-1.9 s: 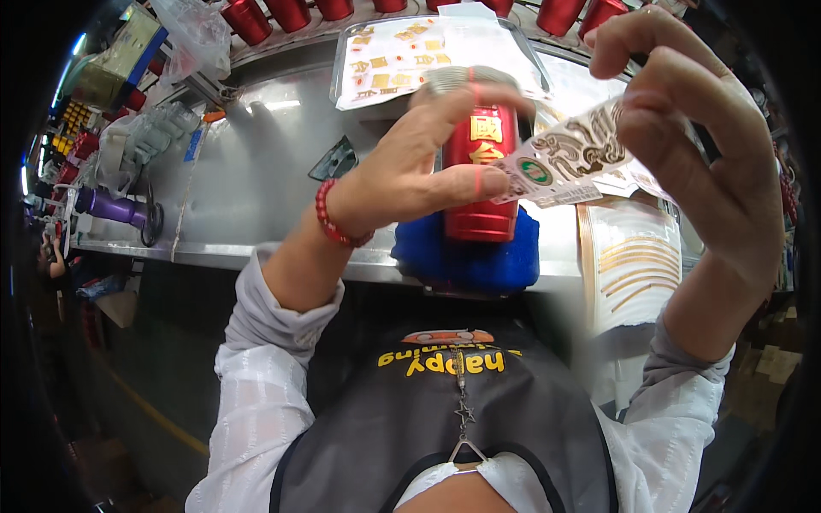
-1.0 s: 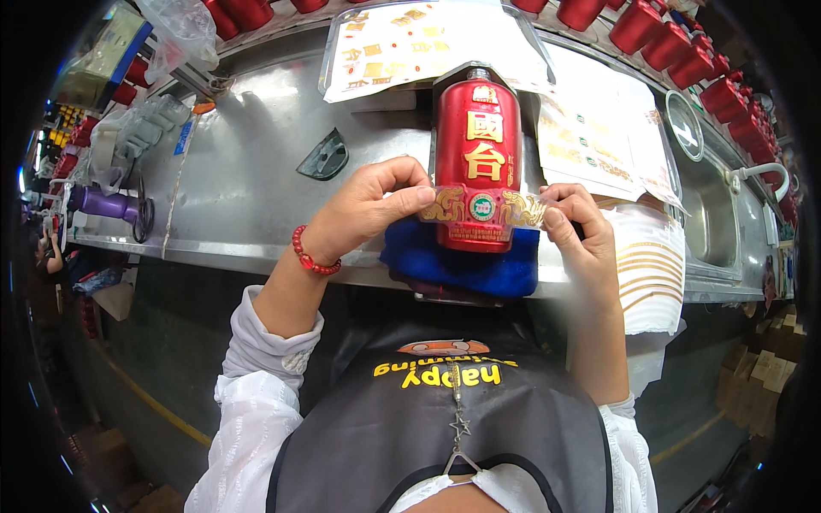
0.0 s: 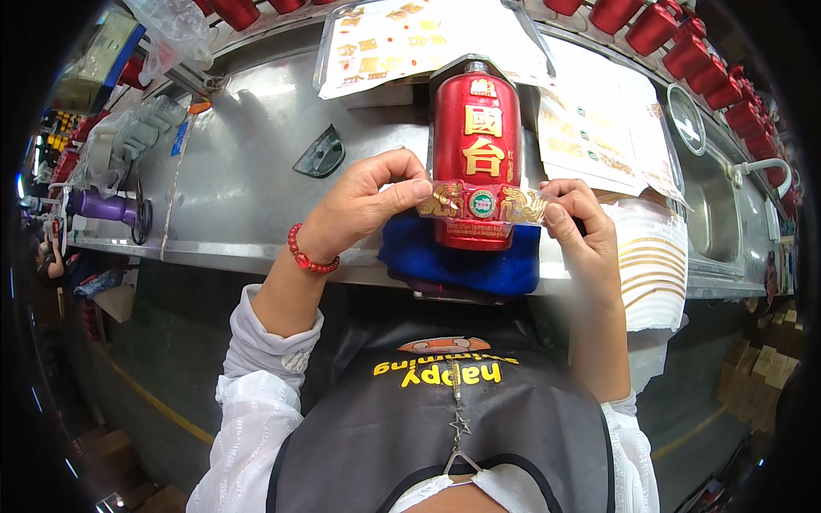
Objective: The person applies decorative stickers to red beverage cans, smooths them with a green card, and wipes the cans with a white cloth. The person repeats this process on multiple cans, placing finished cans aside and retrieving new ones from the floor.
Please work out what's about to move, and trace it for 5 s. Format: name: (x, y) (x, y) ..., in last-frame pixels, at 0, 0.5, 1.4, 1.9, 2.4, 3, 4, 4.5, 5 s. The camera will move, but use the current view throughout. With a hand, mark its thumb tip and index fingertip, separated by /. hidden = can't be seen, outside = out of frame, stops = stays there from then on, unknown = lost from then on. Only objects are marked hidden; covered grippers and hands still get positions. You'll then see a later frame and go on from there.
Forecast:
left hand: (427, 188)/(421, 198) (428, 189)/(422, 196) (465, 202)/(430, 138) (463, 227)/(429, 137) (464, 229)/(430, 135) unknown
right hand: (545, 208)/(547, 224) (541, 206)/(545, 223) (504, 211)/(524, 149) (496, 226)/(522, 148) (498, 226)/(523, 146) (499, 231)/(520, 143) (505, 217)/(522, 145) (498, 256)/(527, 175) (494, 252)/(518, 186)

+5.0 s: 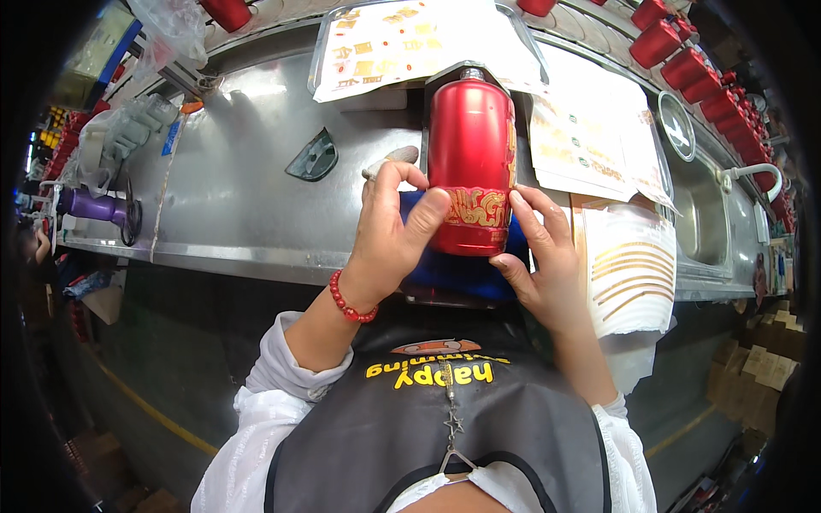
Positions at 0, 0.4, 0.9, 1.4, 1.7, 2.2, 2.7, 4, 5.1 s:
red bottle with gold characters: (471, 164) (474, 162) (471, 155) (470, 154) (470, 160) (471, 162) (478, 161) (490, 143) (473, 156)
gold dragon sticker with green seal: (478, 208) (478, 208) (487, 209) (483, 208) (469, 207) (470, 204) (478, 205) (505, 212) (487, 207)
green squeegee card: hidden hidden hidden hidden hidden hidden (543, 231) (553, 213) (551, 212)
left hand: (448, 201)/(423, 184) (441, 222)/(443, 195) (470, 247)/(486, 180) (467, 252)/(469, 186) (462, 252)/(446, 165) (467, 256)/(424, 162) (466, 236)/(460, 178) (484, 194)/(500, 184) (475, 259)/(460, 188)
right hand: (488, 257)/(512, 193) (490, 256)/(512, 194) (492, 256)/(497, 203) (490, 260)/(499, 205) (490, 258)/(497, 207) (501, 253)/(518, 203) (545, 207)/(541, 195) (547, 198)/(532, 182) (516, 200)/(525, 211)

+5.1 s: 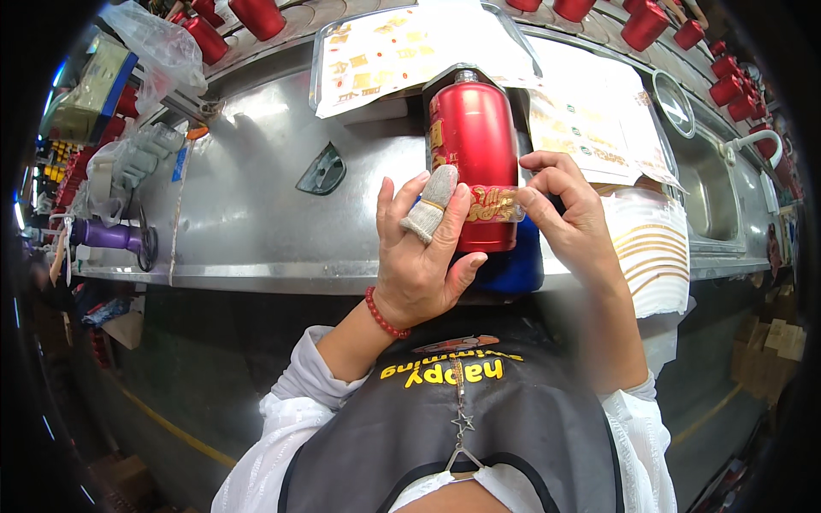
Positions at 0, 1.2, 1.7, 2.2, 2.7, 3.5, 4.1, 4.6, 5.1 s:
red bottle with gold characters: (473, 156) (493, 160) (495, 162) (480, 153) (477, 161) (473, 161) (472, 163) (469, 154) (474, 160)
gold dragon sticker with green seal: (493, 204) (500, 202) (467, 203) (462, 198) (466, 202) (463, 206) (471, 202) (475, 205) (481, 203)
green squeegee card: (555, 203) hidden hidden (490, 193) (504, 197) (492, 204) (526, 222) (495, 212) (530, 213)
left hand: (486, 256)/(464, 189) (510, 263)/(513, 243) (543, 277)/(556, 272) (474, 242)/(442, 153) (480, 250)/(431, 147) (477, 249)/(422, 158) (481, 250)/(424, 159) (482, 246)/(434, 156) (496, 251)/(437, 155)
right hand: (521, 194)/(530, 205) (546, 281)/(544, 277) (543, 311)/(534, 302) (506, 170)/(515, 149) (525, 219)/(522, 204) (515, 227)/(501, 208) (532, 188)/(531, 175) (495, 180)/(501, 166) (526, 188)/(534, 176)

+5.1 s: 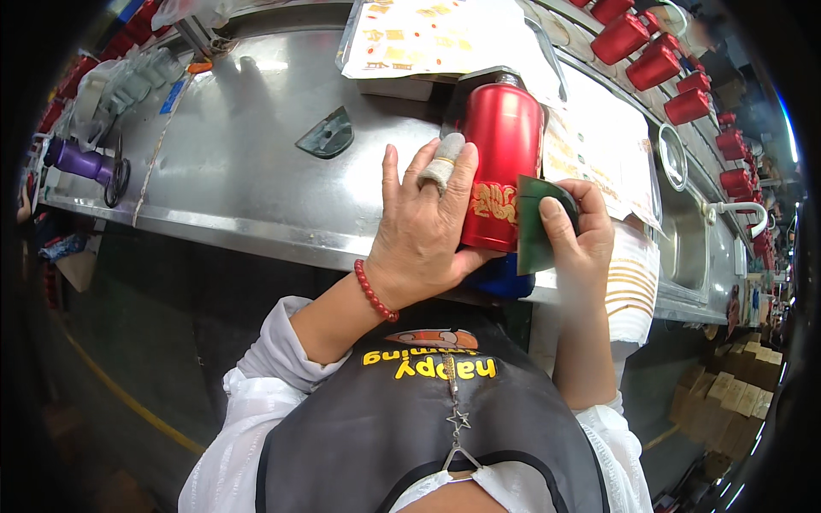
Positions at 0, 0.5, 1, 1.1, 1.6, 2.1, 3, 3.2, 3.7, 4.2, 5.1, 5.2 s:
red bottle with gold characters: (500, 160) (498, 162) (498, 162) (499, 162) (509, 155) (534, 182) (502, 166) stops
green squeegee card: (538, 223) (541, 230) (523, 236) (525, 236) (551, 256) (612, 298) (677, 349) (681, 335) (684, 333) (677, 335) (687, 340) (694, 343)
thin gold strip sticker: (631, 308) (631, 308) (631, 308) (631, 308) (614, 316) (598, 322) (671, 323) (672, 306) (673, 315) (669, 322) (671, 319) (700, 331)
left hand: (494, 252)/(465, 146) (475, 256)/(449, 158) (471, 257)/(445, 180) (462, 253)/(444, 182) (463, 244)/(508, 248) (484, 253)/(519, 242) (469, 245)/(476, 184) (509, 273)/(523, 231) (640, 310)/(635, 301) (630, 320)/(626, 311) (607, 304)/(607, 297) (602, 300)/(601, 293)
right hand: (541, 199)/(547, 190) (549, 213)/(553, 205) (532, 214)/(534, 206) (533, 214)/(536, 205) (564, 240)/(567, 226) (611, 329)/(613, 314) (695, 325)/(693, 315) (704, 310)/(701, 299) (709, 319)/(703, 308) (700, 323)/(694, 316) (710, 335)/(708, 330) (716, 340)/(714, 332)

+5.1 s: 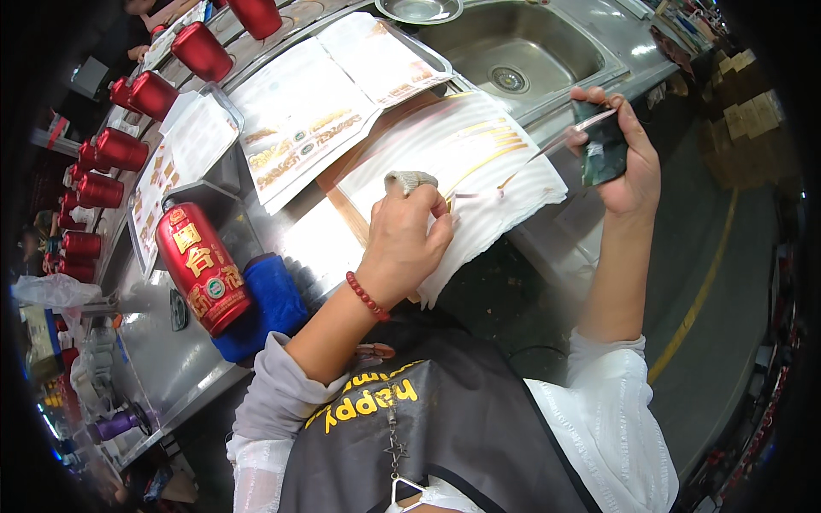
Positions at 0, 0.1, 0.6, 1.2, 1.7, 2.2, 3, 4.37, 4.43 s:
red bottle with gold characters: (201, 265) (201, 265) (201, 265) (201, 265) (200, 268) (216, 250) stops
gold dragon sticker with green seal: (214, 290) (214, 290) (214, 290) (214, 290) (214, 290) (232, 276) stops
green squeegee card: (600, 145) (621, 136) (608, 136) hidden hidden hidden hidden hidden hidden
thin gold strip sticker: (552, 146) (614, 115) (574, 87) (236, 349) (209, 361) (211, 336) stops
left hand: (443, 219)/(438, 212) (438, 220)/(431, 213) (415, 220)/(406, 196) (275, 325)/(259, 323) (231, 348)/(230, 346) (229, 323)/(233, 326) (226, 318)/(212, 300) (218, 322)/(210, 294) (217, 321)/(210, 294)
right hand: (627, 107)/(614, 105) (645, 103)/(632, 97) (612, 92)/(599, 89) (288, 310)/(281, 306) (255, 333)/(256, 324) (248, 303)/(259, 291) (252, 294)/(274, 283) (244, 307)/(268, 286) (245, 304)/(269, 284)

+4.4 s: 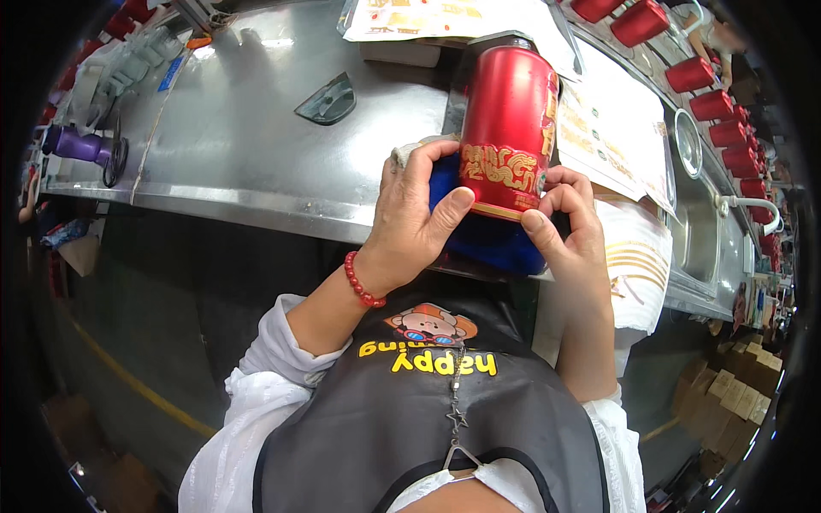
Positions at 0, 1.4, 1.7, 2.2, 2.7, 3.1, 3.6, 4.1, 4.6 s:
red bottle with gold characters: (508, 130) (503, 125) (505, 118) (498, 121) stops
gold dragon sticker with green seal: (502, 168) (490, 168) (513, 175) (483, 166) (486, 168) (480, 165) stops
thin gold strip sticker: (496, 212) (519, 220) (518, 220) (514, 217) (521, 219) (516, 217) (515, 218) (519, 218) (508, 217)
left hand: (470, 191)/(451, 146) (468, 239)/(491, 249) (495, 219)/(521, 195) (453, 233)/(480, 242) (465, 224)/(482, 240) (458, 227)/(475, 239) (457, 231)/(479, 241) (462, 230)/(481, 240) (453, 227)/(476, 239)
right hand: (519, 214)/(543, 221) (538, 227)/(546, 230) (537, 235)/(546, 235) (545, 225)/(550, 232) (545, 224)/(548, 233) (545, 228)/(554, 237) (541, 230)/(554, 238) (539, 228)/(552, 236) (532, 223)/(546, 232)

